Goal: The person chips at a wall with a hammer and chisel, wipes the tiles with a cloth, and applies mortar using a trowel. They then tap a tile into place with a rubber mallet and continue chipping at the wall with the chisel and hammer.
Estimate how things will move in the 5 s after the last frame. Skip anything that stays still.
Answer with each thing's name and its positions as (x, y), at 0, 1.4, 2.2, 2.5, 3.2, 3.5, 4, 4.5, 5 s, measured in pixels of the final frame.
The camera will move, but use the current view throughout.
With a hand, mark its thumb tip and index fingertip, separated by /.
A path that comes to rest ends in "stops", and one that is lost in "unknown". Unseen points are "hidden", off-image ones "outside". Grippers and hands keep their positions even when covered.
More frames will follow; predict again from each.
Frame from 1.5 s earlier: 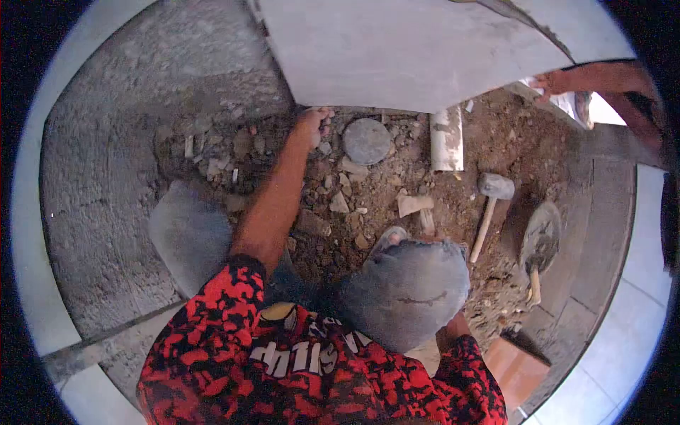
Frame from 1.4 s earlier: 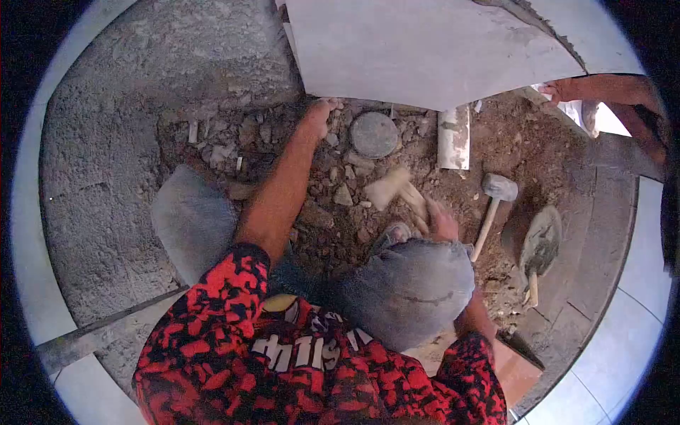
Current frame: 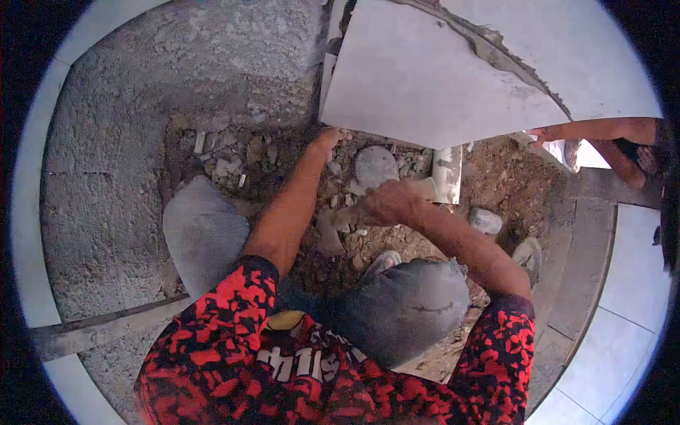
hatchet with wooden handle: (356, 212) (363, 167) (354, 204) (355, 198) (360, 161) (363, 161) (356, 183) (361, 182) (378, 235)
left hand: (347, 126)/(348, 128) (345, 132)/(345, 136) (345, 133)/(345, 133) (345, 132)/(345, 131) (339, 134)/(341, 129) (340, 127)/(341, 128) (334, 123)/(337, 124) (335, 131)/(339, 128) (318, 143)/(313, 146)
right hand: (374, 202)/(379, 190) (376, 185)/(382, 180) (373, 188)/(377, 176) (371, 189)/(376, 177) (377, 175)/(386, 169) (376, 178)/(389, 169) (373, 185)/(381, 173) (379, 189)/(385, 176) (389, 247)/(393, 242)

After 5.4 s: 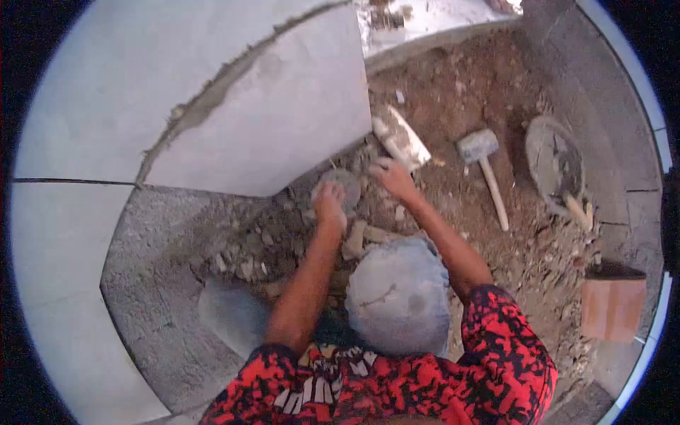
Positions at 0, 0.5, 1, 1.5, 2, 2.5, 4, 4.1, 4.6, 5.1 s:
hatchet with wooden handle: (374, 235) (374, 235) (374, 235) (374, 235) (374, 235) (374, 235) (380, 239) (378, 237) (385, 235) (418, 174)
small metal nail: hidden hidden hidden hidden outside hidden (370, 139) (370, 138) stops
left hand: (328, 183)/(324, 182) (324, 169)/(326, 169) (343, 153)/(346, 152) (353, 208)/(358, 205) (360, 213)/(361, 211) (373, 171)/(366, 162) (362, 139)/(364, 137) stops
right hand: (371, 175)/(373, 165) (357, 163)/(362, 164) (416, 166)/(413, 159) (407, 13)/(410, 10) outside (420, 83)/(423, 82) (393, 243)/(387, 228) (394, 241)/(388, 228) (404, 242)/(395, 225) (420, 176)/(415, 167)

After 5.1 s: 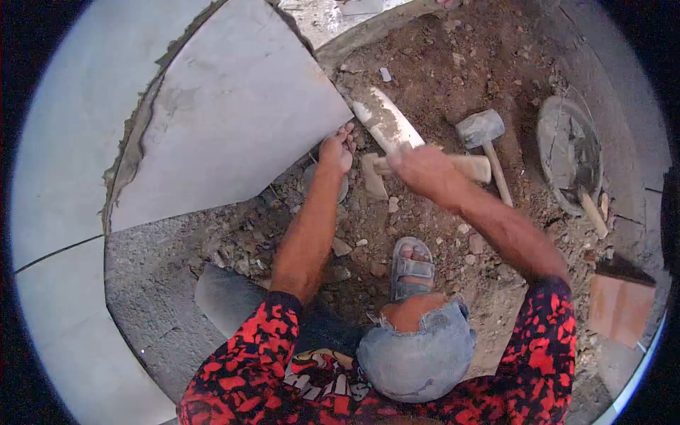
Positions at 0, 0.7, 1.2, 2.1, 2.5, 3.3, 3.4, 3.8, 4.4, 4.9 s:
hatchet with wooden handle: (409, 166) (401, 161) (395, 151) (395, 145) (399, 162) (389, 141) (393, 156) (385, 128) stops
left hand: (344, 128)/(343, 123) (343, 127)/(343, 121) (344, 126)/(344, 122) (345, 122)/(346, 120) (339, 126)/(344, 124) (336, 131)/(339, 127) (334, 130)/(341, 126) (330, 130)/(338, 123) (331, 128)/(337, 125) (335, 129)/(341, 123)
right hand: (408, 172)/(403, 161) (387, 172)/(388, 171) (386, 162)/(387, 158) (386, 156)/(384, 150) (383, 164)/(382, 159) (381, 151)/(380, 144) (383, 154)/(381, 148) (389, 151)/(383, 143) (384, 153)/(381, 144) (382, 145)/(381, 138)

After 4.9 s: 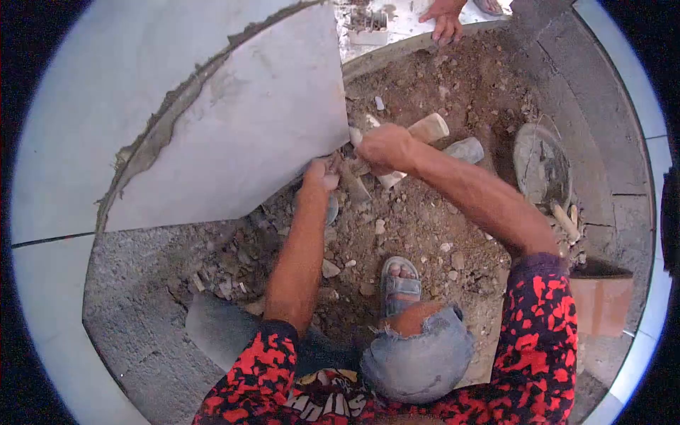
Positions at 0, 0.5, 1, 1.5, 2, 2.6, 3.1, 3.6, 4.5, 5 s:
hatchet with wooden handle: (385, 151) (395, 245) (403, 209) (289, 280) (307, 274) (330, 297) (306, 321) (256, 332) (214, 327) (211, 337)
left hand: (329, 152)/(334, 147) (330, 169)/(334, 164) (296, 215)/(288, 204) (264, 195)/(253, 171) (266, 193)/(255, 171) (265, 189)/(252, 175) (264, 191)/(245, 172) (258, 194)/(249, 177) (245, 221)/(239, 202) (232, 206)/(240, 191)
right hand: (382, 167)/(380, 161) (399, 264)/(403, 240) (389, 231)/(381, 218) (337, 334)/(312, 337) (337, 324)/(326, 320) (352, 327)/(342, 327) (336, 354)/(327, 350) (288, 365)/(275, 362) (249, 360)/(235, 360) (247, 371)/(234, 374)

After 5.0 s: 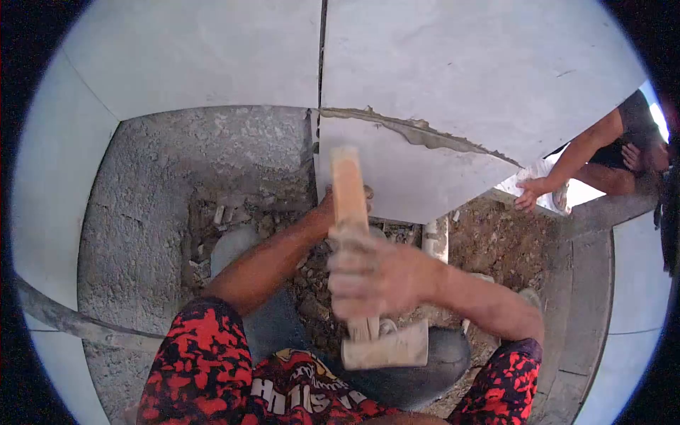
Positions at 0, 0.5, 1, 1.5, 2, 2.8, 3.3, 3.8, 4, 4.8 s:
hatchet with wooden handle: (358, 266) (358, 251) (379, 258) (441, 264) (448, 268) (411, 261) (349, 272) (367, 274) (400, 261) (402, 301)
left hand: (364, 200)/(368, 195) (369, 202)/(363, 202) (372, 201)/(362, 199) (382, 201)/(366, 199) (381, 202)/(360, 201) (376, 201)/(365, 199) (339, 214)/(333, 205) (312, 193)/(306, 190) (315, 192)/(307, 187) (325, 185)/(309, 181)
right hand: (360, 307)/(350, 304) (355, 301)/(351, 295) (375, 294)/(370, 287) (429, 298)/(426, 290) (438, 299)/(439, 291) (405, 295)/(400, 287) (344, 306)/(336, 293) (368, 283)/(353, 272) (402, 271)/(389, 254) (404, 315)/(410, 308)

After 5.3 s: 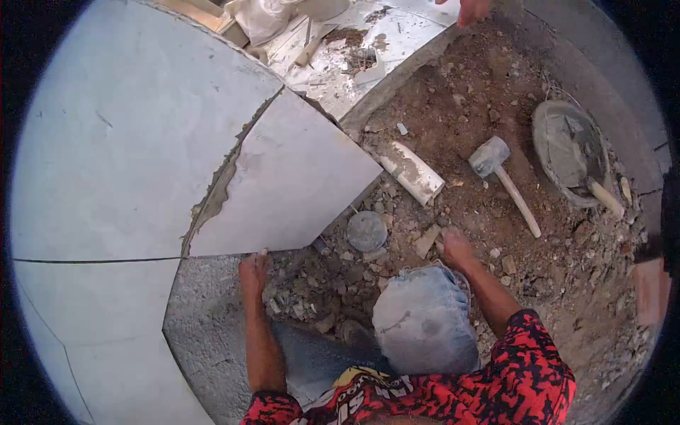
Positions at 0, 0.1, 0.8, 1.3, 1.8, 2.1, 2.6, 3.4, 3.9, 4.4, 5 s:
hatchet with wooden handle: (438, 240) (436, 243) (438, 241) (351, 243) (275, 318) (242, 327) (242, 328) (245, 325) (259, 315) (345, 278) (443, 168)
left hand: (263, 252)/(262, 257) (263, 253)/(263, 259) (263, 251)/(262, 256) (237, 258)/(240, 264) (211, 288)/(216, 287) (230, 377)/(228, 366) (255, 403)/(245, 387) (265, 399)/(264, 383) (269, 401)/(267, 384) (234, 289)/(240, 287) (257, 227)/(274, 225)
right hand: (441, 249)/(445, 234) (435, 244)/(439, 231) (450, 263)/(450, 250) (369, 251)/(355, 235) (281, 327)/(270, 326) (246, 336)/(238, 335) (244, 333)/(234, 330) (247, 336)/(238, 331) (263, 326)/(254, 322) (358, 286)/(334, 288) (441, 154)/(432, 147)

